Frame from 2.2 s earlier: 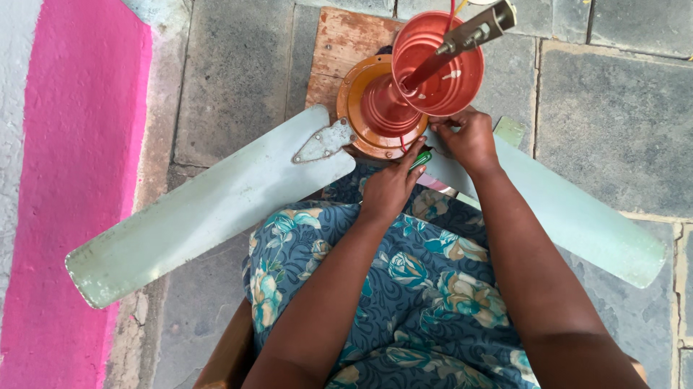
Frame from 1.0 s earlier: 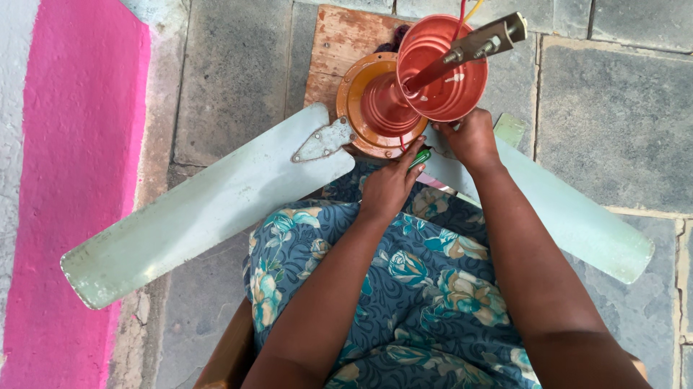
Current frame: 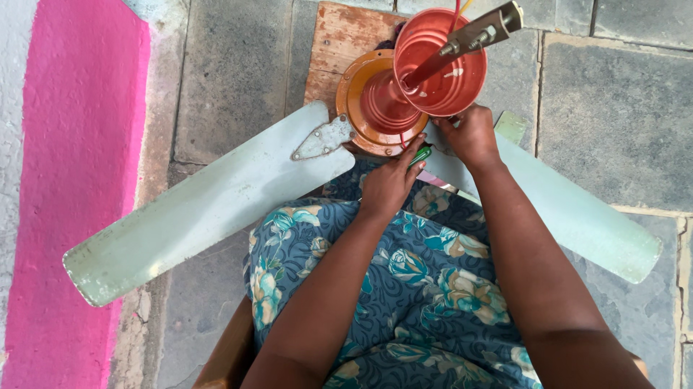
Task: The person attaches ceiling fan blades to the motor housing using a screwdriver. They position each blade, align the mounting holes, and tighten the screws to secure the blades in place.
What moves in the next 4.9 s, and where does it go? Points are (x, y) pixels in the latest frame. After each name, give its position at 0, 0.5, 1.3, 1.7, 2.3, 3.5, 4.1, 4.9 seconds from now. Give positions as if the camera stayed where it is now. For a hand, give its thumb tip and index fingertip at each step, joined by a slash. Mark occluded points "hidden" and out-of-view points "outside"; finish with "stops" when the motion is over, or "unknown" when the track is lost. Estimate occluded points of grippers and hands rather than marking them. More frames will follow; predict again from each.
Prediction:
left hand: (423, 164)/(421, 133) (423, 164)/(420, 133) (423, 164)/(421, 133) (423, 164)/(421, 134) (423, 164)/(421, 132) (428, 171)/(418, 171) stops
right hand: (437, 119)/(439, 108) (435, 121)/(438, 107) (434, 119)/(439, 106) (437, 120)/(438, 107) (444, 120)/(442, 115) (430, 114)/(436, 97) (431, 122)/(436, 109) (431, 132)/(427, 110)

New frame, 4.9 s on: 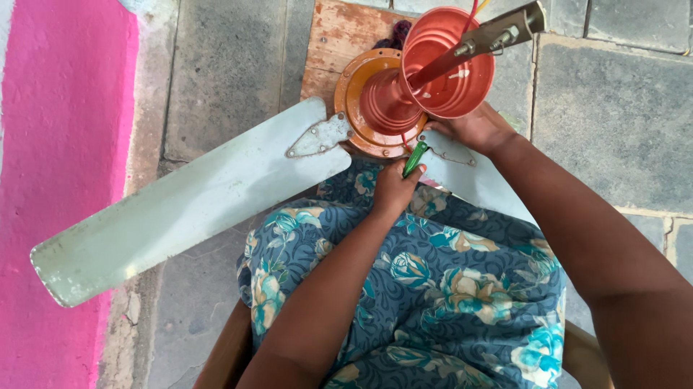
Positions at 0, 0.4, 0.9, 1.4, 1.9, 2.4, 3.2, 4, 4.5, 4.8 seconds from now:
green-handled screwdriver: (414, 160) (412, 161) (412, 157) (412, 157) (412, 156) (412, 154) (409, 154) (406, 154) (459, 255) (465, 291)
left hand: (424, 166)/(416, 167) (422, 167)/(416, 163) (424, 165)/(415, 167) (423, 163)/(416, 163) (424, 162)/(417, 161) (423, 162)/(416, 162) (422, 160)/(414, 161) (420, 155)/(406, 163) (461, 263)/(467, 251) (480, 334)/(481, 308)
right hand: (431, 129)/(427, 106) (425, 133)/(422, 109) (441, 121)/(442, 111) (432, 119)/(430, 108) (437, 123)/(440, 114) (436, 123)/(435, 109) (431, 126)/(445, 112) (488, 164)/(500, 143) (447, 295)/(439, 284) (445, 318)/(443, 313)

